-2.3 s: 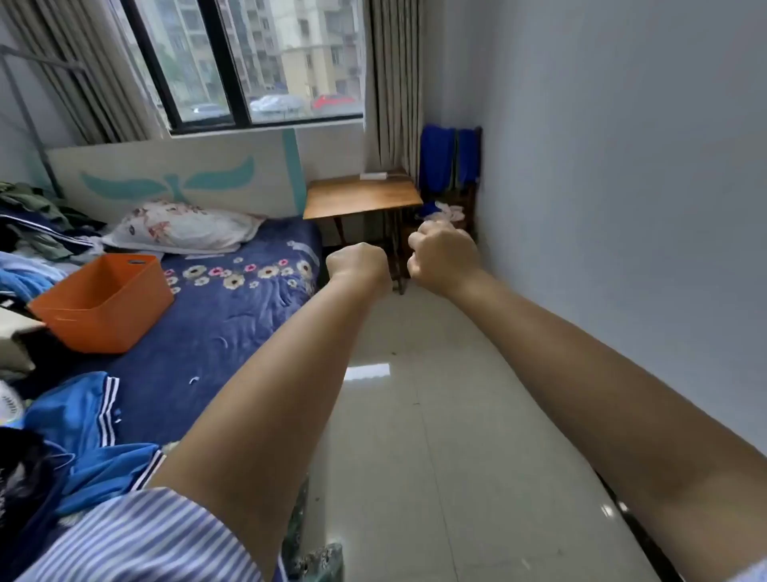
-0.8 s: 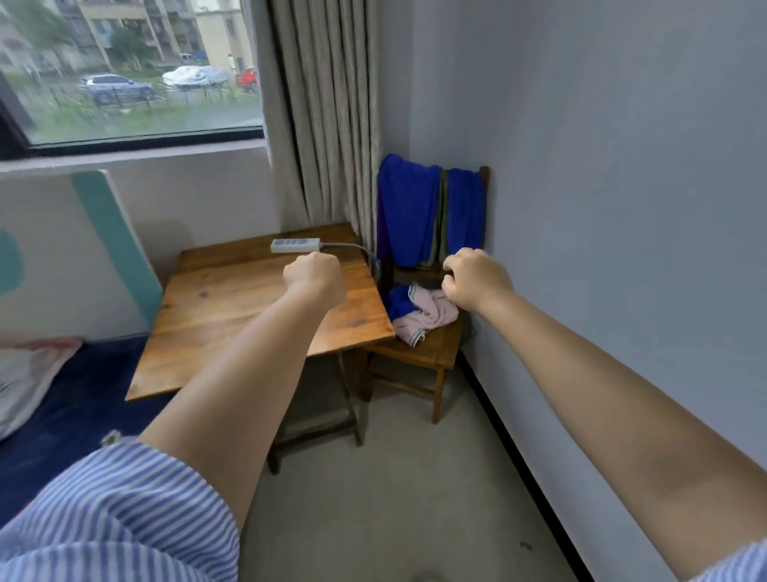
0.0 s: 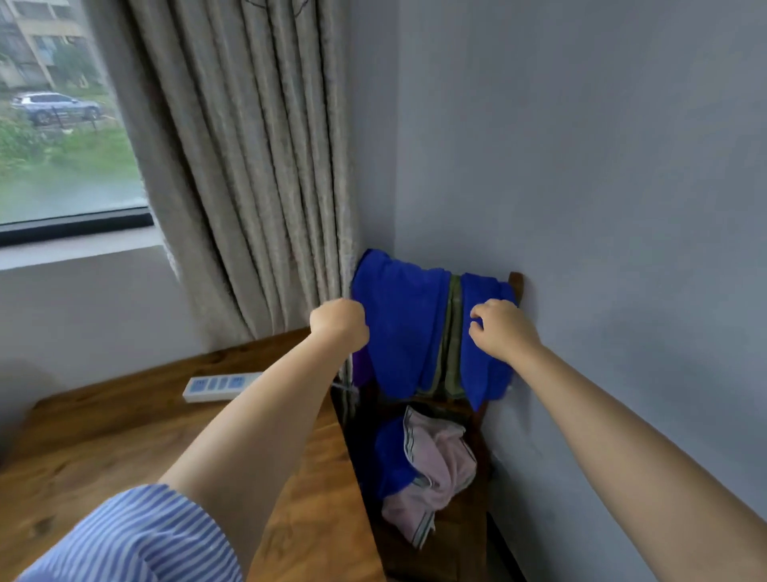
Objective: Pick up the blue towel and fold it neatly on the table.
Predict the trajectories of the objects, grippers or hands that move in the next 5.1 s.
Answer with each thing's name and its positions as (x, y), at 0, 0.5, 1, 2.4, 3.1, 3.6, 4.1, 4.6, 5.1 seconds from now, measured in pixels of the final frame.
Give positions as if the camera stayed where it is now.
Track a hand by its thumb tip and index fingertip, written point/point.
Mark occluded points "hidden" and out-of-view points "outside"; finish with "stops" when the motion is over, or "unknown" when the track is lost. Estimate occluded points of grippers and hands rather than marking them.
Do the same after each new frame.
blue towel: (401, 322) (408, 316) (401, 316) (320, 255) (94, 453) (17, 403) (124, 541) (139, 539) (137, 548)
left hand: (355, 319)/(351, 322) (375, 264)/(366, 266) (364, 256)/(361, 263) (214, 197)/(218, 202) outside outside outside outside outside
right hand: (477, 320)/(477, 318) (442, 271)/(445, 272) (436, 296)/(434, 283) (309, 171)/(311, 182) (91, 352)/(99, 353) (17, 354)/(42, 363) outside (142, 576)/(161, 571) (165, 572)/(148, 579)

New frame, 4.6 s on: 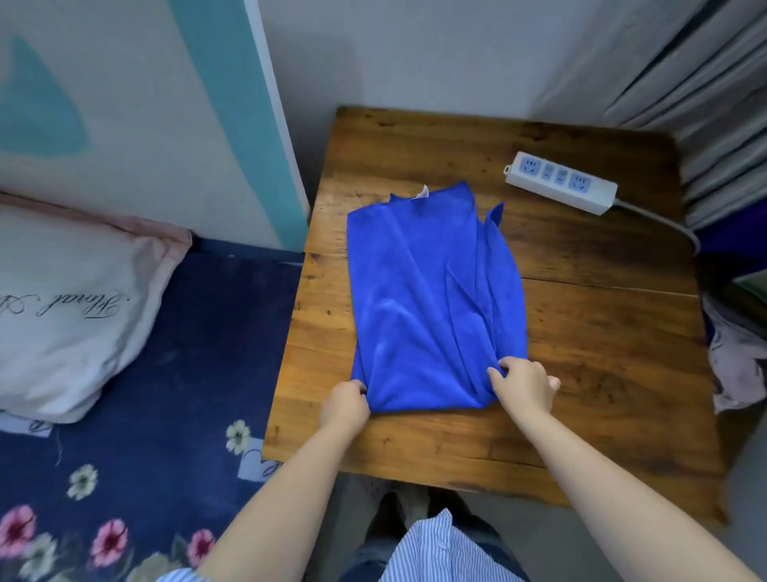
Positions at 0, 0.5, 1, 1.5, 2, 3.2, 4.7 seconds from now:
blue towel: (431, 302) (435, 309) (436, 311) (433, 317) (449, 327) (447, 352) (452, 331)
left hand: (357, 394)/(364, 390) (359, 402)/(360, 398) (329, 406)/(331, 403) (318, 405)/(318, 398) (320, 312)/(328, 306) (314, 421)/(323, 405) (381, 254)/(375, 255)
right hand: (496, 363)/(501, 363) (527, 377)/(530, 383) (534, 379)/(548, 379) (571, 365)/(571, 360) (588, 292)/(582, 296) (566, 466)/(556, 467) (543, 245)/(536, 245)

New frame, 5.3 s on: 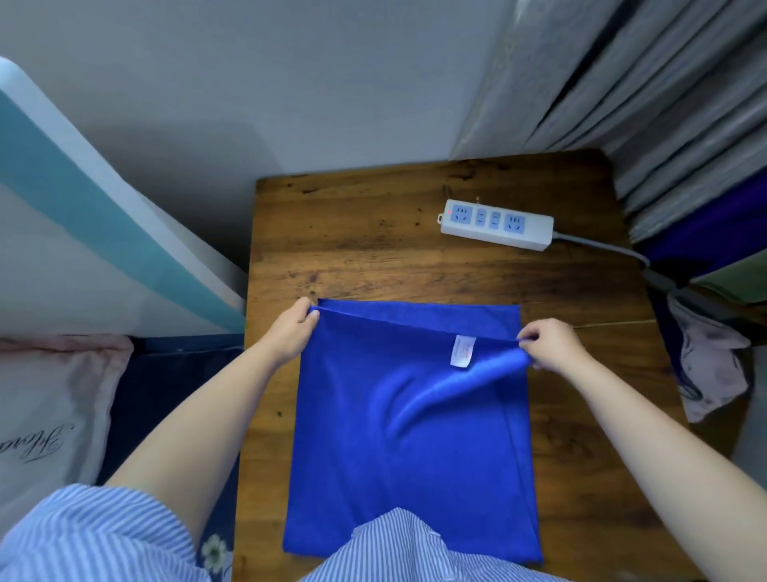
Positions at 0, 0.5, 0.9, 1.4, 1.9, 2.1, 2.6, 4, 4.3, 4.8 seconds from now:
blue towel: (413, 426) (417, 403) (417, 398) (417, 410) (405, 406) (386, 347) (373, 325) (338, 403) (347, 504) (362, 420)
left hand: (319, 307)/(320, 322) (319, 292)/(318, 295) (326, 298)/(326, 298) (320, 293)/(324, 293) (258, 277)/(267, 276) (184, 256)/(196, 240) (37, 225)/(61, 203) (57, 271)/(86, 282) (185, 398)/(169, 424) (193, 318)/(198, 330)
right hand: (526, 343)/(518, 350) (514, 302)/(509, 302) (510, 303)/(507, 305) (519, 307)/(517, 307) (545, 269)/(537, 265) (587, 261)/(565, 261) (718, 187)/(661, 169) (605, 303)/(602, 330) (610, 460)/(597, 436) (503, 290)/(497, 301)

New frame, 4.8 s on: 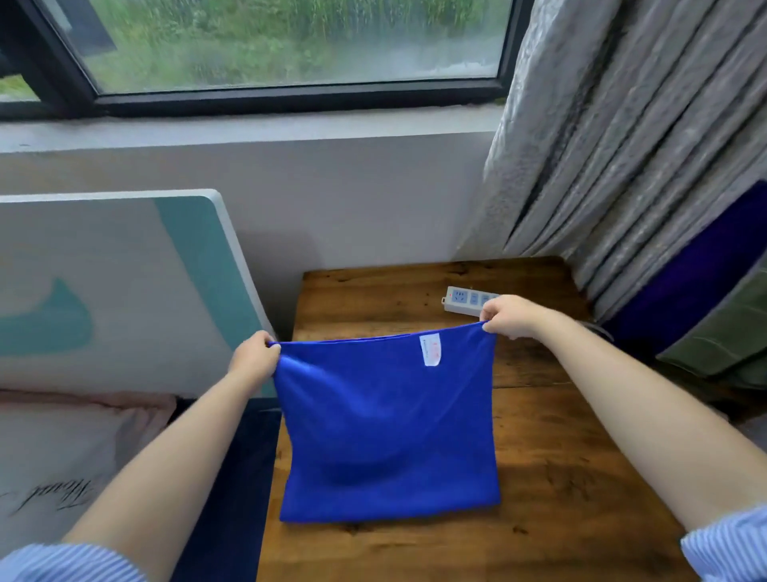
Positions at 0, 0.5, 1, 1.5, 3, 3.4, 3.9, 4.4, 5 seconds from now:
blue towel: (389, 426) (388, 393) (401, 509) (391, 350) (406, 511) (406, 470) (406, 456) (412, 453) (408, 458)
left hand: (270, 348)/(274, 354) (299, 353)/(297, 354) (309, 438)/(305, 439) (277, 280)/(280, 283) (285, 567)/(284, 567) (302, 432)/(305, 436) (311, 407)/(314, 407) (336, 424)/(327, 412) (351, 496)/(328, 462)
right hand: (487, 327)/(483, 333) (472, 334)/(471, 337) (493, 424)/(492, 421) (488, 259)/(481, 261) (527, 565)/(530, 565) (501, 429)/(497, 429) (489, 399)/(485, 400) (475, 416)/(485, 396) (457, 516)/(464, 496)

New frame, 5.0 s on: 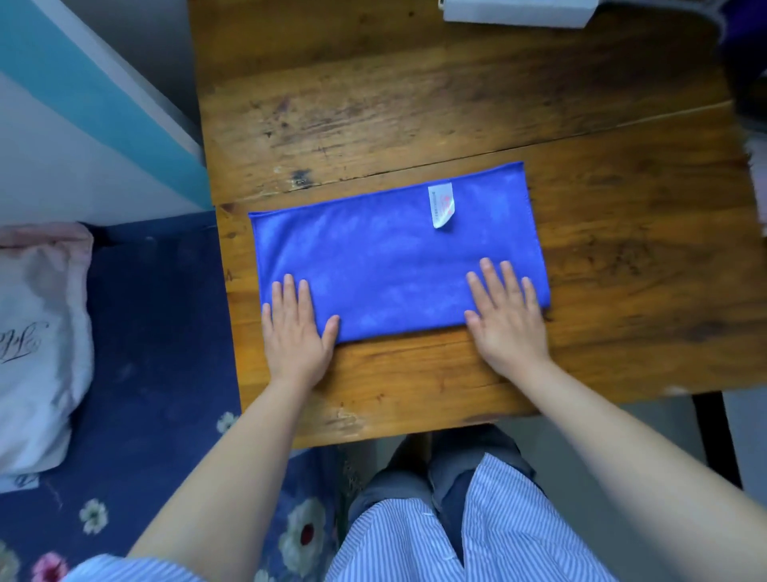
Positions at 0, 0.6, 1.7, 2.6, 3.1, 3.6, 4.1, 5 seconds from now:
blue towel: (401, 258) (420, 264) (500, 229) (430, 273) (424, 278) (425, 277) (412, 261) (395, 314)
left hand: (333, 311)/(297, 277) (428, 215)/(421, 201) (467, 120)/(486, 101) (306, 279)/(325, 272) (354, 274)/(361, 260) (378, 272)/(348, 234) (441, 329)/(425, 289) (383, 389)/(385, 362)
right hand: (469, 316)/(475, 291) (511, 292)/(542, 269) (617, 184)/(613, 182) (432, 358)/(424, 359) (464, 310)/(450, 286) (429, 251)/(434, 216) (492, 301)/(485, 283) (500, 336)/(476, 316)

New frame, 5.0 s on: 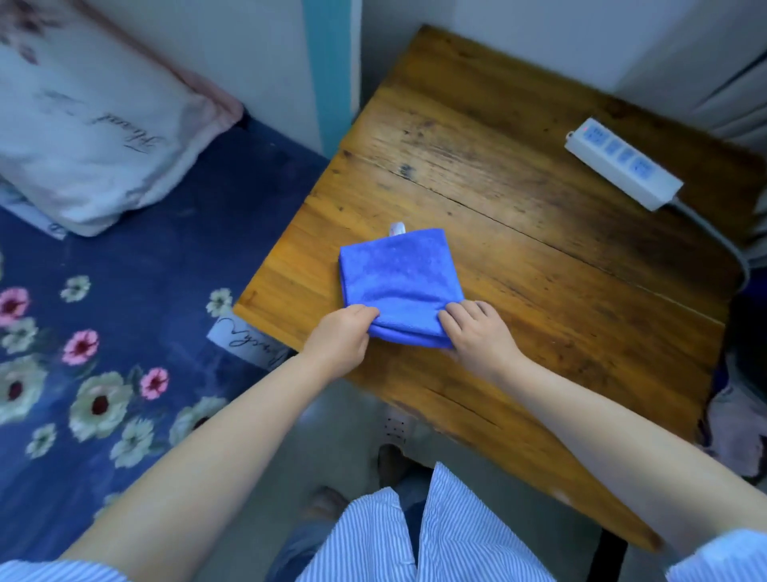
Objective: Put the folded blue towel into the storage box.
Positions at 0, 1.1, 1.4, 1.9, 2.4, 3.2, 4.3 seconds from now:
blue towel: (401, 286) outside outside outside outside outside outside
left hand: (359, 322)/(371, 312) outside outside outside outside outside outside
right hand: (459, 359)/(453, 331) outside outside outside outside outside outside

